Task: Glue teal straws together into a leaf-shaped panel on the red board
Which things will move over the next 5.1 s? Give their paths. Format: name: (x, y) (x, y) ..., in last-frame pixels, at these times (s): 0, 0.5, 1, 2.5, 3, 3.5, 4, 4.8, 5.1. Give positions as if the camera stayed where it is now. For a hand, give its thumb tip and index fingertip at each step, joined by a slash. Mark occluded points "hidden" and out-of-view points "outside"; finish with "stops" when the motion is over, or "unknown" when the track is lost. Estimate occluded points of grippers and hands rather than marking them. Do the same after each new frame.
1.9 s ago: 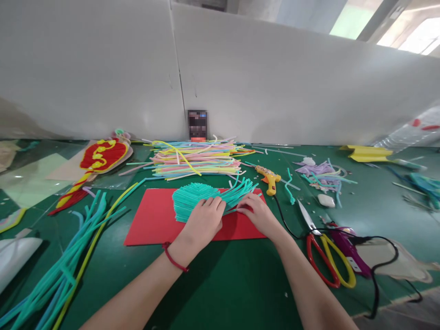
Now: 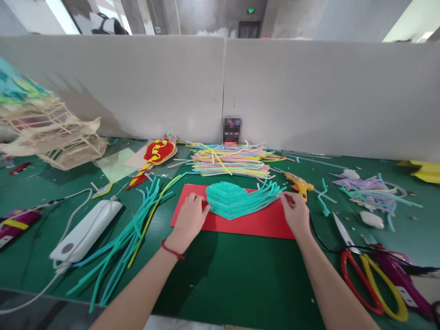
single teal pipe cleaner: hidden hidden hidden hidden (167, 184) (264, 153) (277, 183) (297, 221) (297, 224)
left hand: (206, 205)/(204, 204) (211, 197)/(214, 195) (214, 199)/(213, 186) unknown
right hand: (281, 194)/(280, 195) (274, 196)/(275, 196) (266, 199)/(264, 194) (183, 198)/(177, 197) (176, 186)/(177, 188) (258, 186)/(260, 180) (276, 203)/(272, 197) (274, 201)/(271, 198) (275, 201)/(272, 200)

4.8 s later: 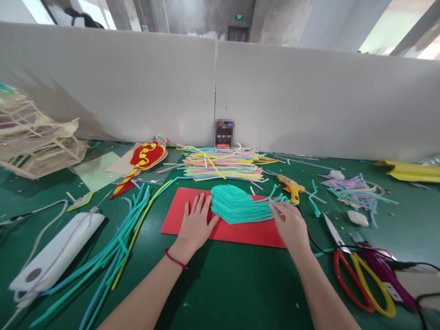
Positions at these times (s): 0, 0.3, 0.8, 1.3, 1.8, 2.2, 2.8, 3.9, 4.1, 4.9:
single teal pipe cleaner: (292, 225) (292, 228) (292, 229) (292, 233) (274, 238) (276, 241) (277, 289) (270, 237) (281, 246) (289, 240)
red fan with yellow flowers and handle: (146, 156) (146, 156) (146, 156) (146, 156) (146, 156) (146, 156) (146, 156) (146, 156) (146, 156) (140, 142)
left hand: (217, 215)/(212, 196) (217, 214)/(209, 196) (217, 214)/(208, 196) (208, 208)/(206, 194) (234, 229)/(227, 233) (225, 217)/(218, 232) (195, 200)/(200, 198) (218, 219)/(221, 224) (192, 190)/(196, 191) (131, 156)/(132, 164)
right hand: (270, 206)/(266, 202) (270, 205)/(267, 204) (270, 206)/(266, 205) (270, 207)/(269, 206) (239, 228)/(232, 225) (241, 231)/(234, 229) (230, 243)/(227, 247) (229, 222)/(226, 222) (238, 222)/(235, 224) (236, 219)/(234, 222)

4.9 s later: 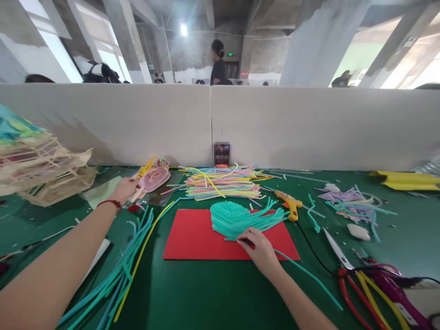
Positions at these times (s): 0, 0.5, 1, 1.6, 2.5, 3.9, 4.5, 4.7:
teal leaf-shaped pipe cleaner panel: (236, 219) (236, 219) (236, 220) (233, 225) (249, 220) (239, 209) stops
single teal pipe cleaner: (289, 258) (294, 265) (254, 241) stops
red fan with yellow flowers and handle: (148, 167) (234, 199) (280, 208) (269, 218) (228, 232) (228, 229) stops
left hand: (141, 181)/(141, 188) (229, 238)/(231, 234) (214, 220)/(216, 215) (213, 224)/(211, 215) (216, 215)/(219, 209) (210, 216)/(210, 213) (215, 208)/(218, 207) (219, 209)/(223, 209)
right hand: (239, 239)/(237, 242) (248, 241)/(242, 237) (280, 222)/(277, 223) (274, 229)/(266, 231) (243, 237)/(250, 259) (242, 211)/(242, 215) (238, 210)/(234, 208) (234, 208)/(231, 209)

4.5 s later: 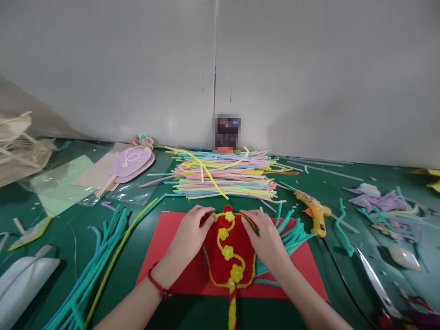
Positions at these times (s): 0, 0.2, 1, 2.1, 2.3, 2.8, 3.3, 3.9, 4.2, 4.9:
teal leaf-shaped pipe cleaner panel: (261, 263) (261, 263) (261, 263) (261, 263) (261, 263) (261, 263) (265, 276) (269, 264) stops
red fan with yellow flowers and handle: (230, 249) (230, 249) (230, 256) (231, 255) (231, 256) (232, 255) (232, 256) (233, 256) (237, 257) (237, 261)
left hand: (212, 215)/(216, 212) (217, 215)/(222, 214) (219, 219)/(225, 219) (201, 234)/(212, 222) (201, 230)/(210, 219) (218, 221)/(223, 218) (214, 223)/(219, 218) (211, 223)/(219, 220) (232, 221)/(238, 213) (244, 230)/(250, 226)
right hand: (244, 219)/(238, 213) (239, 215)/(233, 215) (244, 222)/(237, 219) (250, 234)/(245, 223) (250, 233)/(245, 223) (246, 221)/(240, 220) (247, 222)/(242, 220) (256, 222)/(247, 221) (252, 225)/(245, 221) (264, 235)/(256, 230)

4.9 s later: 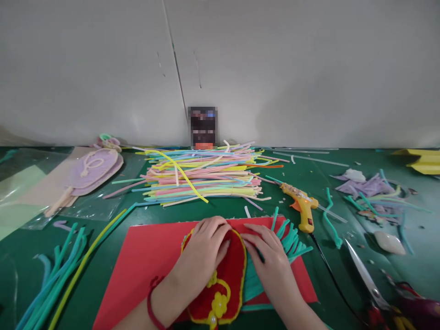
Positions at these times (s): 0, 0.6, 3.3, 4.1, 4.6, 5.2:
right hand: (248, 240)/(240, 235) (244, 249)/(232, 236) (249, 244)/(238, 232) (244, 243)/(238, 237) (241, 248)/(238, 240) (240, 246)/(238, 237)

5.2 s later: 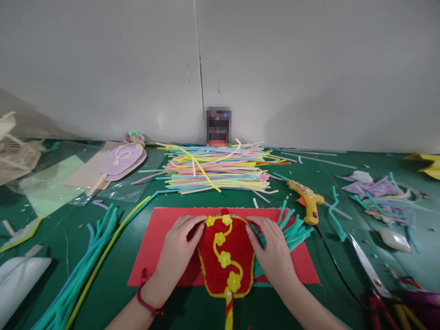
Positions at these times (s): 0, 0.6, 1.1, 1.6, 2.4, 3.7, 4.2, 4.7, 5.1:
red fan with yellow flowers and handle: (226, 255) (229, 255) (228, 255) (228, 256) (231, 257) (230, 252) (230, 253) (232, 248) (233, 248)
left hand: (201, 223)/(205, 221) (213, 237)/(216, 218) (205, 227)/(208, 216) (202, 226)/(207, 219) (219, 251)/(233, 233) (207, 227)/(209, 222) (206, 248)/(210, 225) (207, 239)/(213, 220) (207, 238)/(214, 220)

